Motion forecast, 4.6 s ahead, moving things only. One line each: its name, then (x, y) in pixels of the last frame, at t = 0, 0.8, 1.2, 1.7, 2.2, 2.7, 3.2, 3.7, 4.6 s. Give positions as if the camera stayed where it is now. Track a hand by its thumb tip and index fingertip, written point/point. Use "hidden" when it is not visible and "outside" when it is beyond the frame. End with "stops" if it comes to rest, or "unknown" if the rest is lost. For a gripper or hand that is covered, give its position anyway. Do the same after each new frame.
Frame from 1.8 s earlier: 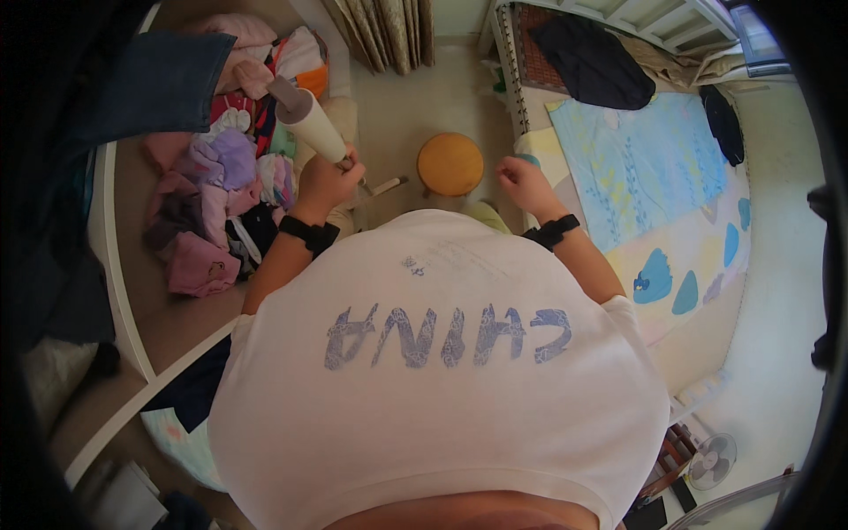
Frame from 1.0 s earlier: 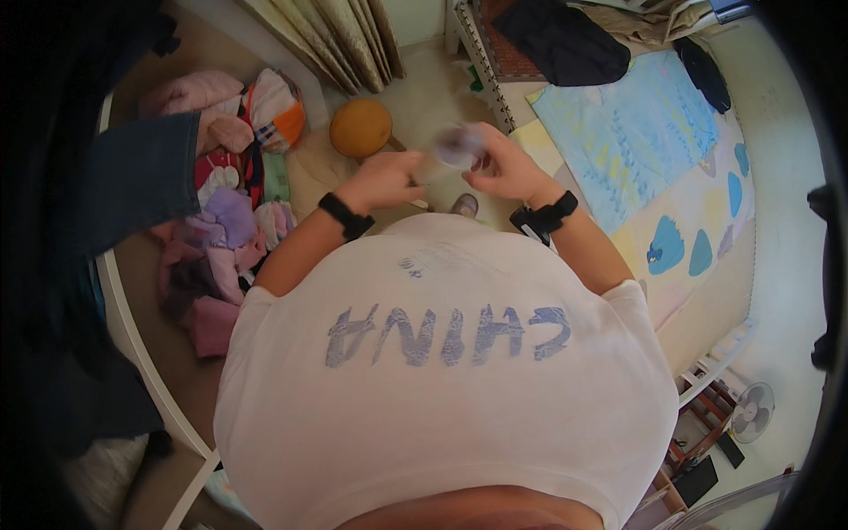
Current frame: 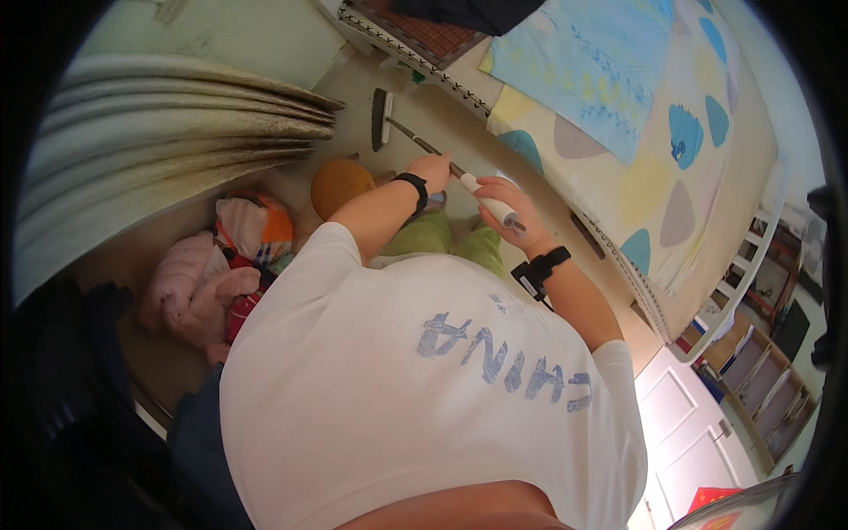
long-handled broom with white grip: (448, 166) (568, 302) (588, 343) (601, 362) (629, 375) (620, 359) (611, 380) (632, 398) (629, 428)
left hand: (449, 176)/(443, 167) (545, 302)/(556, 295) (561, 347)/(568, 344) (580, 356)/(587, 357) (614, 348)/(623, 368) (610, 357)/(617, 369) (619, 394)/(621, 392) (642, 404)/(643, 403) (657, 416)/(660, 415)
right hand: (484, 211)/(480, 193) (567, 348)/(578, 339) (567, 377)/(580, 370) (586, 363)/(595, 358) (614, 359)/(624, 360) (622, 356)/(627, 360) (606, 364)/(605, 365) (631, 387)/(630, 387) (642, 407)/(644, 406)

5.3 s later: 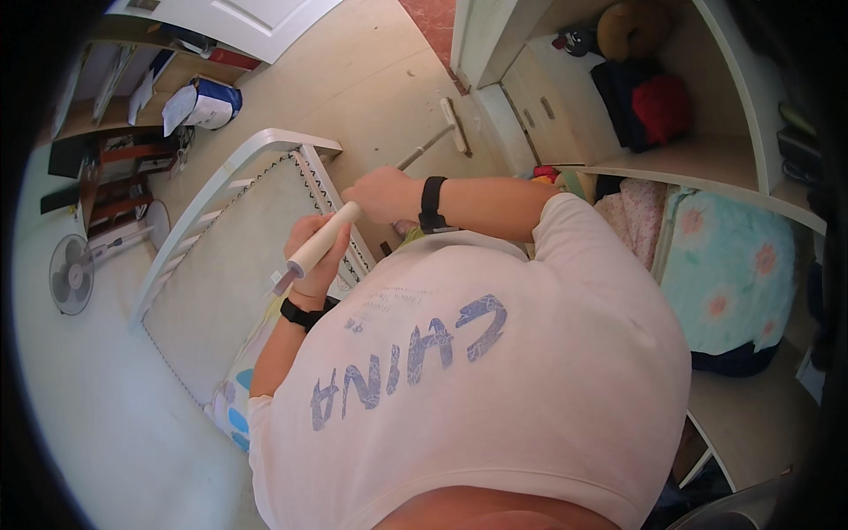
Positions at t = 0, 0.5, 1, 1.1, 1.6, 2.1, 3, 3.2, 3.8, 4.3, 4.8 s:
long-handled broom with white grip: (404, 164) (442, 138) (388, 169) (394, 175) (420, 178) (396, 164) (385, 195) (397, 198) (417, 191) (385, 208) (393, 205)
left hand: (346, 226)/(333, 221) (387, 184)/(377, 174) (323, 228)/(314, 219) (318, 233)/(310, 222) (350, 211)/(346, 198) (338, 218)/(332, 208) (278, 253)/(258, 239) (305, 268)/(298, 250) (351, 257)/(343, 249) (323, 308)/(316, 299) (315, 290)/(308, 276)
right hand: (369, 209)/(365, 208) (403, 169)/(399, 168) (349, 212)/(346, 210) (350, 215)/(347, 213) (380, 197)/(379, 196) (364, 198)/(366, 197) (343, 229)/(344, 226) (346, 240)/(348, 238) (376, 232)/(379, 232) (348, 276)/(350, 277) (350, 261)/(349, 259)

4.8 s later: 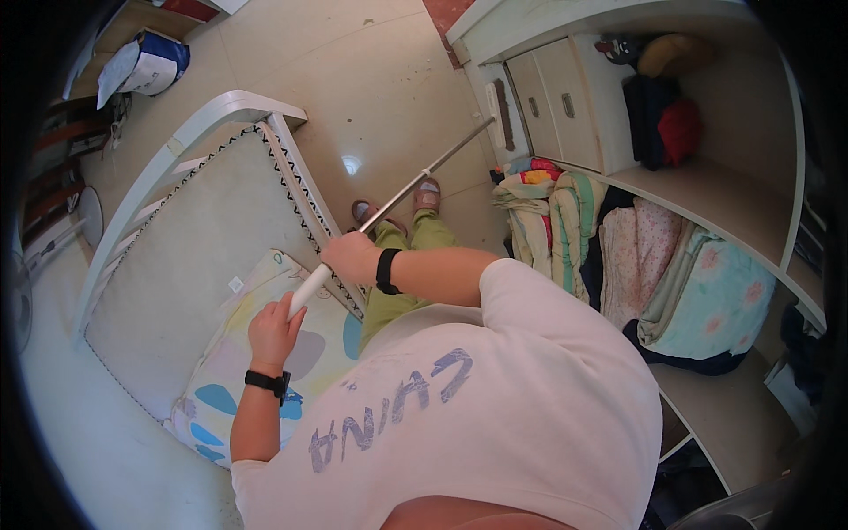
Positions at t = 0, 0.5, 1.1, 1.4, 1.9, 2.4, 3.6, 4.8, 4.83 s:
long-handled broom with white grip: (398, 199) (398, 170) (391, 224) (411, 209) (387, 133) (366, 103) (364, 50) (448, 88) (450, 84)
left hand: (303, 312)/(291, 294) (307, 267)/(298, 249) (272, 327)/(264, 305) (327, 268)/(322, 252) (295, 195)/(293, 172) (268, 206)/(264, 179) (270, 76)/(281, 51) (450, 108)/(443, 109) (451, 102)/(445, 103)
right hand: (340, 268)/(337, 265) (344, 220)/(344, 217) (325, 276)/(317, 274) (362, 231)/(358, 227) (337, 155)/(332, 152) (318, 140)/(309, 135) (316, 76)/(312, 71) (499, 97)/(483, 87) (501, 93)/(485, 83)

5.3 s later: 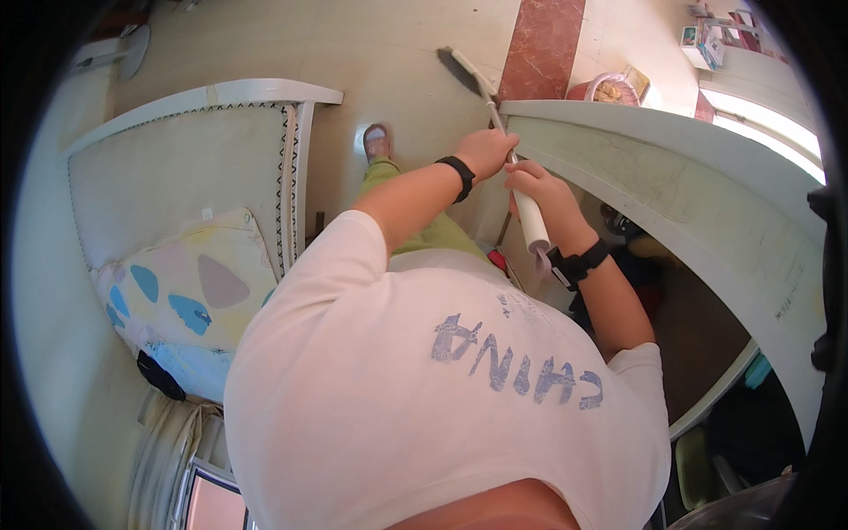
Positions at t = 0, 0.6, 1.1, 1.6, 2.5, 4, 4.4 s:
long-handled broom with white grip: (502, 131) (420, 54) (404, 38) (526, 22) outside (432, 143) (473, 24)
left hand: (506, 154)/(506, 149) (427, 68)/(426, 68) (408, 52)/(408, 49) (526, 45)/(526, 48) (450, 2)/(460, 12) (431, 54)/(448, 84) outside/(463, 2)
right hand: (514, 196)/(507, 183) (440, 89)/(430, 71) (416, 46)/(415, 30) (530, 44)/(540, 31) outside (395, 105)/(402, 108) outside

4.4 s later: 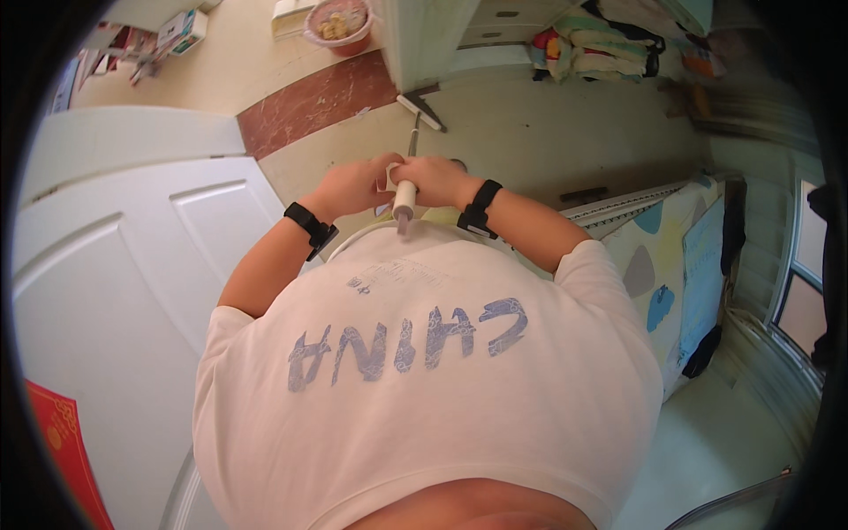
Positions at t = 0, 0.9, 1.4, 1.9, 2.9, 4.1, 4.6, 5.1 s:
long-handled broom with white grip: (412, 148) (308, 124) (261, 120) (309, 88) (336, 93) (256, 67) (236, 75) (259, 90)
left hand: (390, 195)/(401, 165) (320, 209)/(324, 195) (308, 221)/(307, 210) (316, 199)/(318, 188) (319, 178)/(321, 168) (249, 159)/(254, 149) (239, 172)/(245, 163) (246, 160)/(251, 151)
right hand: (404, 195)/(405, 185) (331, 134)/(324, 126) (274, 119)/(270, 113) (334, 84)/(329, 80) (378, 68)/(369, 69) (279, 61)/(273, 60) (254, 71)/(249, 72) (293, 73)/(290, 76)

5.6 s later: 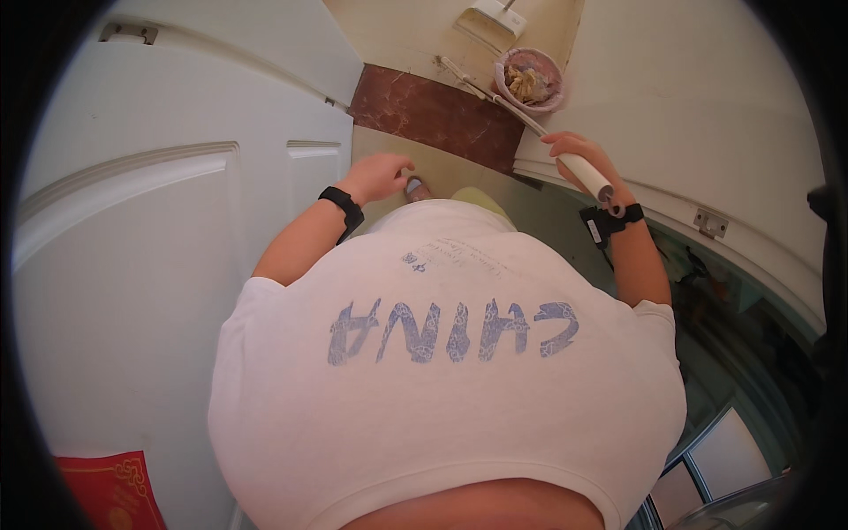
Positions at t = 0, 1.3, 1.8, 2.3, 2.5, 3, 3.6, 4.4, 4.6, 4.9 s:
long-handled broom with white grip: (525, 121) outside outside outside outside outside outside outside outside outside
white long-handled dustpan: (494, 23) (494, 23) (494, 23) (507, 21) (505, 21) (485, 19) (477, 23) (473, 19) (477, 20) (490, 14)
left hand: (402, 176)/(408, 169) outside outside outside outside outside outside outside outside outside
right hand: (560, 159)/(554, 152) outside outside outside outside outside outside outside outside outside

